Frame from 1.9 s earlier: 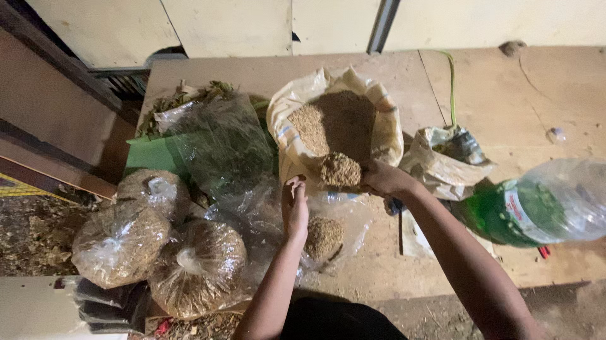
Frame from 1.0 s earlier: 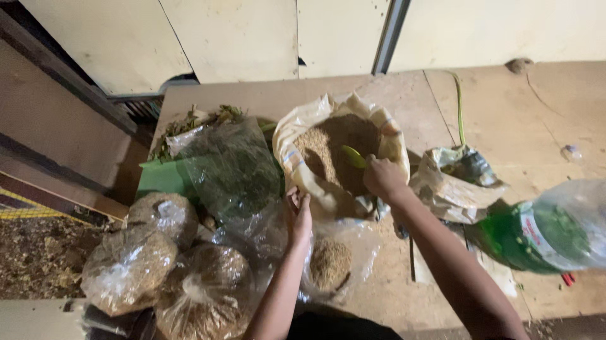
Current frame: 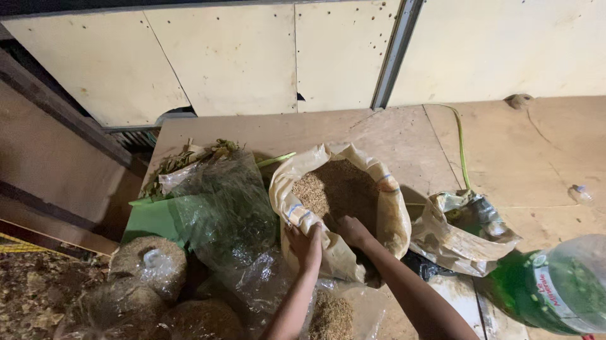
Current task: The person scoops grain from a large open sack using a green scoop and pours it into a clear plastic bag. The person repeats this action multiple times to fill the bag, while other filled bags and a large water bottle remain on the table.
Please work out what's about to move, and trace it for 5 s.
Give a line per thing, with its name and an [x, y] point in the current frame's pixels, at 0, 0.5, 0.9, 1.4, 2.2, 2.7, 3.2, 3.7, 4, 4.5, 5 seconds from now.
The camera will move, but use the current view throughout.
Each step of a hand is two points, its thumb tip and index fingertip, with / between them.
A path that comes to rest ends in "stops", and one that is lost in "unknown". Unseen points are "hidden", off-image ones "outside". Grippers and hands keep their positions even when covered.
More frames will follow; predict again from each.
green plastic scoop: [332, 223] [323, 221] [320, 190] [342, 244] [349, 230] [339, 212] [329, 224] [324, 211] [324, 195] [342, 244] [341, 272]
left hand: [318, 224]/[287, 221] [312, 228]/[287, 220] [306, 236]/[278, 222] [290, 265]/[282, 249] [292, 257]/[285, 245] [310, 226]/[286, 219] [313, 233]/[289, 226] [307, 241]/[277, 228] [299, 255]/[273, 237] [296, 269]/[285, 252] [292, 272]/[289, 254]
right hand: [333, 232]/[339, 231] [332, 235]/[332, 237] [337, 200]/[335, 192] [360, 260]/[356, 253] [367, 241]/[368, 237] [345, 221]/[347, 223] [330, 239]/[333, 234] [335, 220]/[337, 218] [345, 206]/[338, 204] [360, 256]/[362, 258] [359, 279]/[347, 266]

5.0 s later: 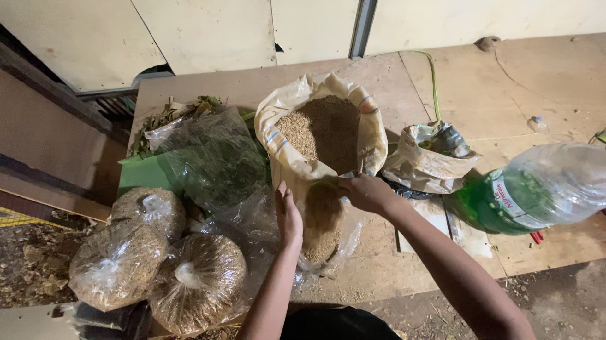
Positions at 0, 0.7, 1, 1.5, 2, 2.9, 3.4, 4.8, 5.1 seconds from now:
green plastic scoop: [329, 188] [339, 141] [330, 156] [317, 165] [311, 159] [322, 160] [327, 201] [324, 149] [317, 167]
left hand: [286, 190]/[282, 180] [293, 173]/[277, 166] [306, 160]/[272, 154] [304, 159]/[279, 161] [298, 162]/[278, 155] [299, 183]/[293, 173] [295, 195]/[292, 189] [302, 151]/[272, 135] [304, 158]/[278, 142]
right hand: [344, 191]/[333, 183] [351, 149]/[351, 151] [340, 161]/[341, 158] [317, 174]/[320, 173] [316, 163]/[316, 163] [337, 168]/[337, 170] [338, 201]/[339, 199] [332, 162]/[332, 163] [321, 176]/[323, 176]

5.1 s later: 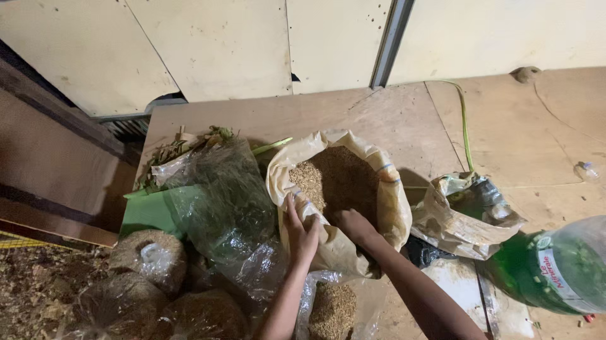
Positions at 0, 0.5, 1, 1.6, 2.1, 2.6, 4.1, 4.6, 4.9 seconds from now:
green plastic scoop: [330, 215] [327, 214] [333, 186] [343, 237] [339, 271] [343, 248] [325, 215] [321, 209] [324, 195]
left hand: [316, 216]/[287, 196] [306, 227]/[281, 199] [308, 245]/[283, 219] [303, 262]/[291, 242] [303, 268]/[297, 250] [304, 262]/[297, 244] [307, 211]/[276, 203] [305, 222]/[275, 215] [304, 232]/[276, 217]
right hand: [335, 227]/[337, 226] [333, 223]/[333, 223] [352, 199]/[349, 196] [362, 249]/[362, 244] [360, 285]/[352, 271] [363, 264]/[362, 257] [326, 222]/[326, 217] [329, 222]/[328, 218] [339, 202]/[339, 197]

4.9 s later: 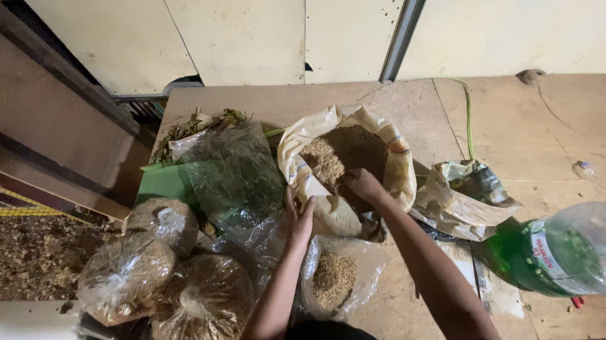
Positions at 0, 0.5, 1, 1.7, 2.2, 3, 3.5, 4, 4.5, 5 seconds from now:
green plastic scoop: [331, 171] [350, 182] [346, 234] [358, 183] [360, 172] [331, 190] [329, 181] [348, 177] [345, 218] [346, 230]
left hand: [313, 196]/[287, 184] [312, 212]/[298, 201] [310, 219]/[301, 208] [307, 208]/[293, 198] [322, 191]/[289, 185] [321, 193]/[294, 178] [322, 200]/[291, 187] [325, 235]/[301, 213] [319, 243]/[301, 220] [319, 238]/[301, 216]
right hand: [345, 178]/[345, 174] [368, 198]/[373, 185] [360, 244]/[352, 232] [373, 197]/[375, 195] [365, 185]/[368, 189] [335, 199]/[335, 200] [342, 190]/[337, 190] [368, 193]/[362, 185] [366, 231]/[363, 231] [366, 240]/[365, 236]

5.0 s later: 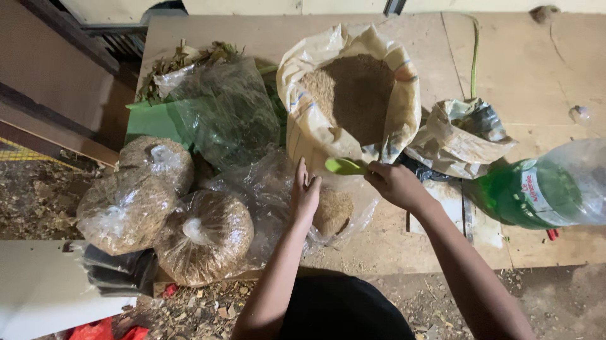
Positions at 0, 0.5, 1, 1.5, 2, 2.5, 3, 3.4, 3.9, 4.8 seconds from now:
green plastic scoop: [347, 167] [359, 103] [354, 77] [337, 120] [330, 130] [334, 114] [351, 122] [353, 161] [346, 173] [366, 131]
left hand: [319, 175]/[301, 155] [316, 149]/[294, 137] [310, 108]/[272, 103] [318, 115]/[291, 109] [315, 121]/[295, 116] [314, 141]/[288, 122] [316, 164]/[298, 145] [314, 191]/[319, 189] [307, 180]/[303, 176] [329, 135]/[298, 124]
right hand: [367, 176]/[365, 173] [375, 123]/[373, 108] [369, 94]/[368, 85] [340, 125]/[341, 125] [326, 144]/[329, 137] [351, 124]/[349, 120] [367, 133]/[368, 127] [368, 168]/[368, 168] [364, 184]/[362, 174] [365, 135]/[367, 139]

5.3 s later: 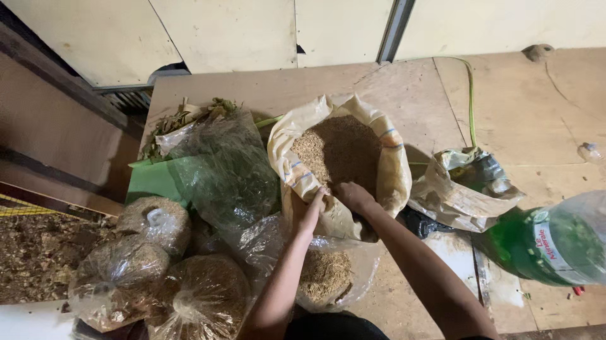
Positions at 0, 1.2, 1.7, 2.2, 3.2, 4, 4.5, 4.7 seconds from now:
green plastic scoop: [331, 188] [345, 160] [343, 207] [334, 235] [360, 152] [324, 181] [324, 178] [331, 164]
left hand: [323, 190]/[303, 185] [311, 228]/[297, 213] [303, 237]/[302, 236] [303, 232]/[301, 233] [308, 188]/[282, 179] [316, 192]/[293, 176] [306, 204]/[280, 191] [303, 201]/[271, 186]
right hand: [335, 197]/[337, 196] [361, 170]/[356, 170] [355, 213]/[355, 215] [350, 241]/[352, 236] [368, 162]/[373, 161] [326, 192]/[331, 190] [340, 183]/[337, 184] [348, 173]/[342, 173]

